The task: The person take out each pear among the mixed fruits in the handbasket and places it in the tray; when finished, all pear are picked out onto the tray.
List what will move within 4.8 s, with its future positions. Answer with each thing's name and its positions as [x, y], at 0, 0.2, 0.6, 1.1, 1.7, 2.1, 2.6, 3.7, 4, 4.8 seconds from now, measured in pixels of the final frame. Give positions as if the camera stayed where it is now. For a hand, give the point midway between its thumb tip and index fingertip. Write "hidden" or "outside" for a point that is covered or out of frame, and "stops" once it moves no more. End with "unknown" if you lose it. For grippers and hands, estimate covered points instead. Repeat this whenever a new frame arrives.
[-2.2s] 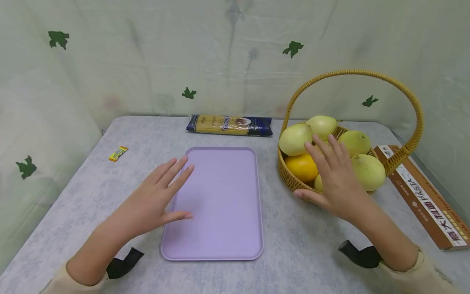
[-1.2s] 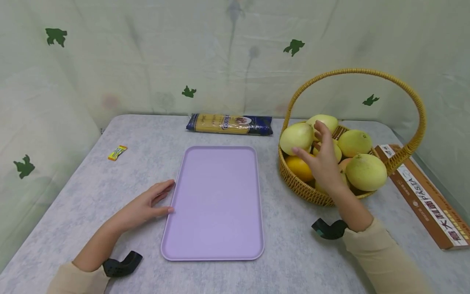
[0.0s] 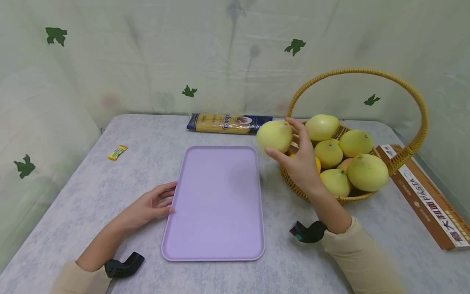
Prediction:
pale yellow pear: [275, 136] [243, 140] [212, 150] [206, 153] stops
pale yellow pear: [367, 172] [367, 172] [367, 172] [367, 172] [367, 172] [367, 172] [367, 172] [366, 171] [368, 167] [296, 173]
right hand: [269, 134] [235, 137] [204, 148] [197, 150] [209, 145] [275, 151] [341, 151] [353, 164] [356, 160] [290, 168]

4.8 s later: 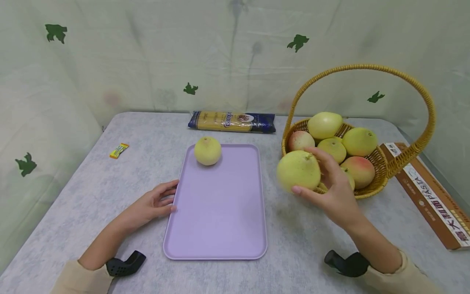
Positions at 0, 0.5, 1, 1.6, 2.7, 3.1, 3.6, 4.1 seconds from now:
pale yellow pear: [299, 171] [243, 141] [238, 149] stops
right hand: [293, 167] [236, 136] [230, 142] [234, 137] [351, 118] [355, 125] [351, 132] [351, 133]

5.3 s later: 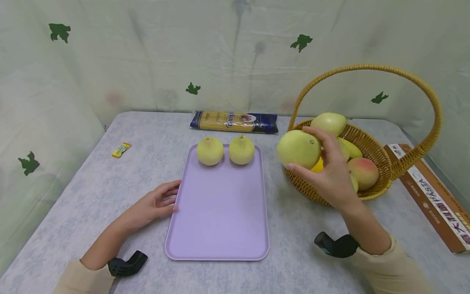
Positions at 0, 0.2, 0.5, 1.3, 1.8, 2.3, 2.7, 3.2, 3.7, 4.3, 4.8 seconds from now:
pale yellow pear: [299, 150] [269, 157] [227, 165] [208, 179] stops
right hand: [289, 147] [258, 154] [217, 161] [197, 176] [213, 162] [280, 136] [317, 102] [331, 98] [330, 110] [328, 114] [316, 117]

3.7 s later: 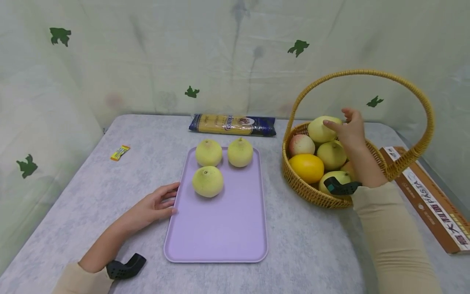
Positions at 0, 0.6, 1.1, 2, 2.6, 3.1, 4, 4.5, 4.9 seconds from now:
pale yellow pear: [324, 129] [324, 128] [323, 129] [312, 130] [254, 173] [242, 179] stops
right hand: [327, 113] [325, 117] [313, 120] [303, 121] [244, 166] [233, 173] [316, 144] [331, 139] [327, 143]

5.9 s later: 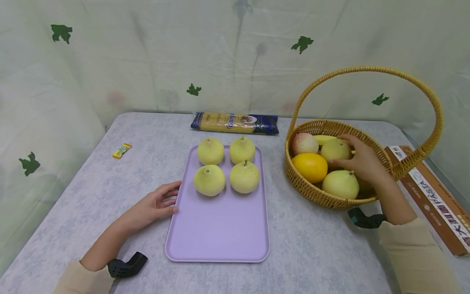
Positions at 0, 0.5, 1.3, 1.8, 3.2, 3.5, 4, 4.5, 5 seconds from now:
pale yellow pear: [336, 153] [342, 145] [249, 202] [215, 218] [209, 219] stops
right hand: [327, 147] [332, 140] [238, 201] [203, 217] [305, 177] [339, 172] [337, 176] [330, 178] [327, 180]

